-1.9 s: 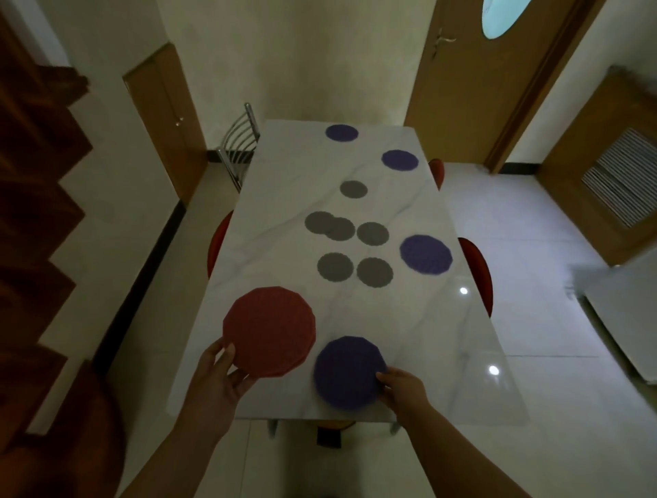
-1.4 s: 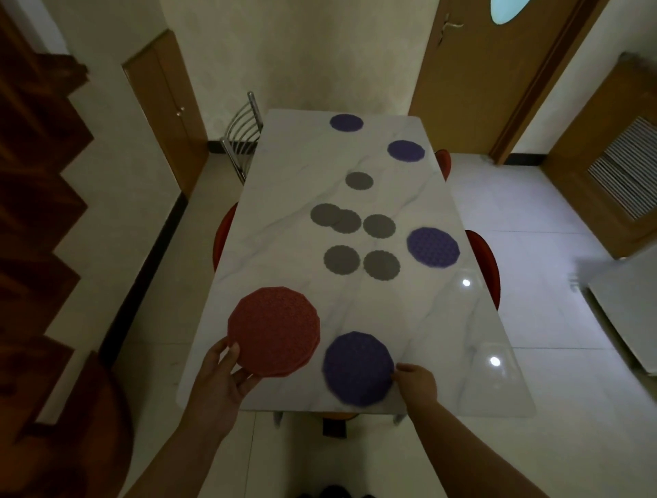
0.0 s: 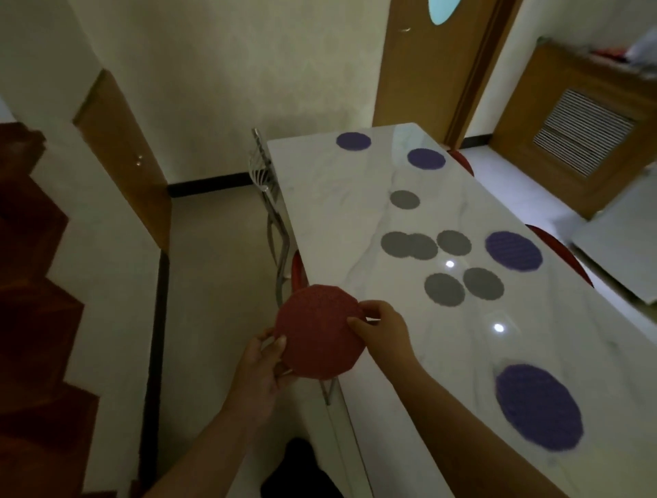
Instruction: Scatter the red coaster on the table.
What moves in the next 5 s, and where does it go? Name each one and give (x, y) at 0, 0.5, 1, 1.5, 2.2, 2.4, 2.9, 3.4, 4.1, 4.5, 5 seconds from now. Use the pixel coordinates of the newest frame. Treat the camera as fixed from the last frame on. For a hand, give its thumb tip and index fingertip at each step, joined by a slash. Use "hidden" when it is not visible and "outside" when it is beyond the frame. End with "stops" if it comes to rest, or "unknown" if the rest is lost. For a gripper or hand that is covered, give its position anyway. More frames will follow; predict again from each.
red polygonal coaster: (320, 331) (341, 264) (376, 250) (349, 292) stops
red polygonal coaster: hidden (309, 264) (354, 231) (355, 227) (355, 231) (352, 229) (336, 208) (318, 200) (313, 210) (312, 210) (308, 204)
left hand: (285, 340)/(284, 328) (303, 250)/(312, 251) (329, 194)/(337, 198) (331, 188)/(338, 192) (332, 191)/(341, 197) (328, 187)/(337, 193) (314, 166)/(317, 167) (304, 162)/(307, 162) (302, 173)/(302, 175) (303, 174)/(302, 175) (302, 171)/(297, 171)
right hand: (349, 319)/(357, 306) (370, 256)/(373, 257) (386, 265)/(389, 260) (348, 306)/(353, 311) (356, 310)/(369, 324) (364, 261)/(380, 267) (339, 194)/(342, 196) (315, 182)/(321, 184) (309, 192)/(317, 199) (307, 192)/(317, 197) (304, 185)/(314, 194)

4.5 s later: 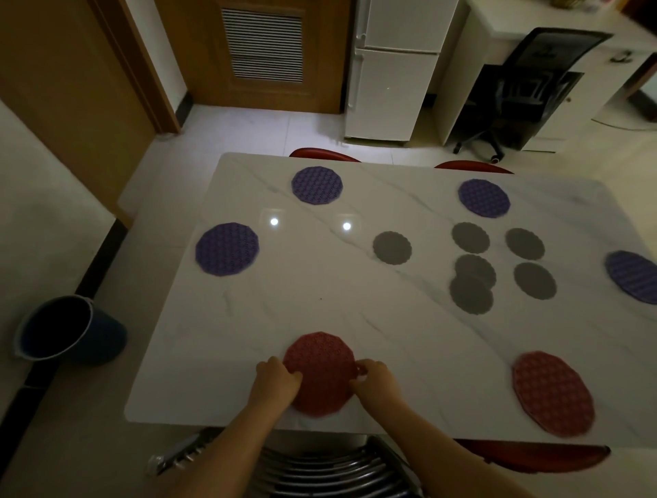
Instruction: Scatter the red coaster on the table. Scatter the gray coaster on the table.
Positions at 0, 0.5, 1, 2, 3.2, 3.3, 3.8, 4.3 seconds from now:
red polygonal coaster: (320, 374) (312, 375) (299, 373) stops
gray scalloped coaster: (391, 247) (391, 247) (391, 247) (409, 258) (460, 318) (459, 318) hidden hidden
gray scalloped coaster: (471, 294) (471, 294) (471, 294) hidden (496, 286) (508, 276) (471, 328) (483, 312)
left hand: (297, 371)/(281, 371) (290, 371)/(290, 383) (394, 251)/(378, 241) (397, 253)/(392, 247) (440, 321)/(442, 309) (440, 322)/(441, 309) (448, 329)/(450, 315) (468, 323)/(464, 306)
right hand: (351, 381)/(352, 365) (346, 385)/(348, 368) (428, 247)/(427, 239) (422, 249)/(421, 246) (506, 279)/(509, 284) (527, 274)/(526, 276) (487, 323)/(489, 321) (513, 286)/(511, 281)

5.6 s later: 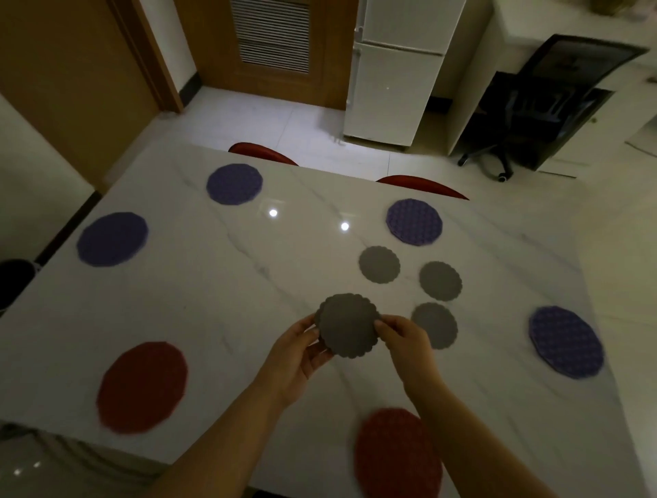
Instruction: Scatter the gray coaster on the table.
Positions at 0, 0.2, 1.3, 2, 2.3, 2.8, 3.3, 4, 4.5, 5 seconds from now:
gray scalloped coaster: (348, 324) (352, 328) (328, 296) (340, 306) hidden hidden hidden hidden hidden hidden
gray scalloped coaster: (379, 264) (379, 264) (378, 263) (376, 297) (383, 330) (377, 339) (349, 320) (374, 320) hidden hidden
gray scalloped coaster: (435, 324) (435, 324) (435, 324) (435, 324) (435, 324) (435, 324) (430, 324) (415, 321) (406, 343) (392, 335)
left hand: (322, 327)/(328, 313) (328, 331)/(335, 316) (306, 297)/(312, 284) (328, 307)/(334, 295) (355, 328)/(363, 314) (355, 339)/(361, 325) (326, 324)/(334, 308) (362, 324)/(370, 310) (381, 341)/(388, 326) (368, 332)/(374, 321)
right hand: (377, 320)/(373, 321) (380, 323)/(376, 320) (375, 273)/(409, 264) (402, 297)/(399, 298) (410, 332)/(409, 336) (406, 336)/(409, 340) (431, 330)/(461, 327) (438, 320)/(442, 324) (431, 336)/(436, 342) (416, 326)/(421, 331)

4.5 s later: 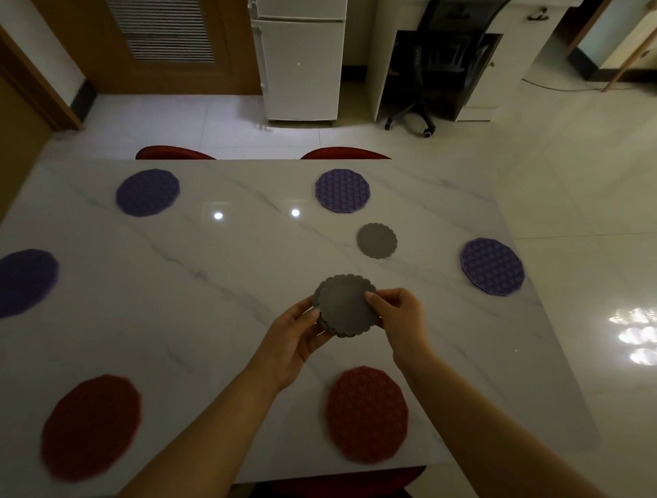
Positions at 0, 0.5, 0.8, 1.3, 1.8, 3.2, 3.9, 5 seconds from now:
gray scalloped coaster: (346, 305) (333, 300) (303, 268) (281, 272) hidden hidden (215, 398) outside
gray scalloped coaster: (377, 240) (377, 240) (375, 237) (366, 241) (301, 286) (302, 337) (254, 358) (183, 415)
left hand: (320, 309)/(326, 294) (310, 305)/(315, 293) (280, 281)/(287, 266) (259, 288)/(264, 272) (272, 293)/(278, 278) (277, 351)/(280, 322) (204, 404)/(202, 376) outside
right hand: (368, 292)/(373, 297) (353, 287)/(359, 290) (369, 242)/(382, 239) (378, 233)/(383, 235) (323, 271)/(318, 274) (322, 323)/(326, 302) (274, 344)/(276, 343) (201, 408)/(211, 394)

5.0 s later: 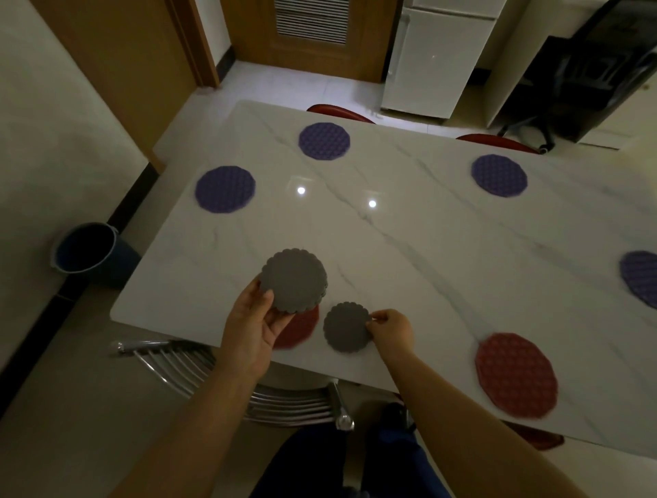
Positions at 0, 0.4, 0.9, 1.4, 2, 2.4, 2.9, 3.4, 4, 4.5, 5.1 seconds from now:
gray scalloped coaster: hidden hidden hidden hidden (544, 341) (542, 342) (579, 348) outside outside outside (653, 229)
gray scalloped coaster: (294, 280) (299, 284) (440, 309) (599, 351) (626, 342) (591, 388) (591, 394) stops
left hand: (271, 292)/(270, 271) (278, 295)/(277, 274) (423, 319)/(412, 295) (587, 359)/(566, 337) (546, 355)/(523, 330) (541, 352)/(522, 330) (572, 353)/(562, 334) outside outside outside outside
right hand: (370, 324)/(373, 316) (381, 313)/(384, 302) (473, 309)/(466, 287) (621, 342)/(626, 332) (654, 346)/(654, 341) (617, 391)/(616, 386) (624, 389)/(628, 384) outside outside outside outside

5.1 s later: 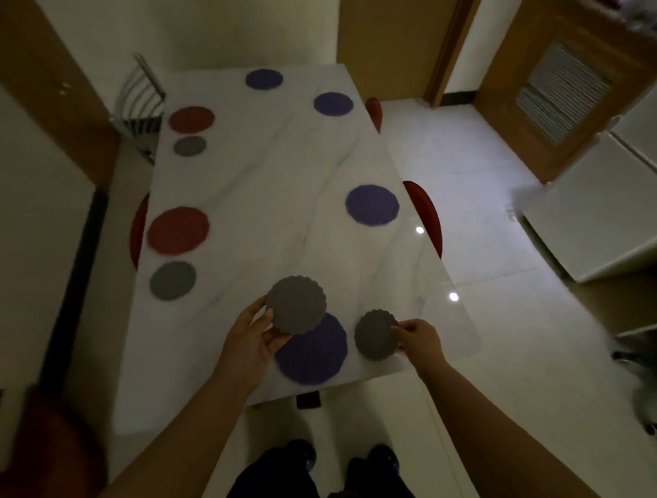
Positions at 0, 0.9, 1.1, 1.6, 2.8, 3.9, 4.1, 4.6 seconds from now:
gray scalloped coaster: (297, 304) (401, 296) (439, 278) (447, 216) (380, 155) (366, 174) stops
left hand: (272, 308)/(273, 296) (382, 301)/(377, 290) (420, 282)/(413, 273) (431, 223)/(421, 219) (383, 199)/(372, 199) (373, 185)/(363, 185) (368, 177)/(359, 176) (353, 111)/(346, 110)
right hand: (392, 329)/(393, 333) (426, 282)/(419, 268) (455, 269)/(450, 256) (459, 203)/(453, 197) (379, 147)/(379, 146) (356, 164)/(339, 169) (357, 154)/(336, 154) (335, 81)/(335, 78)

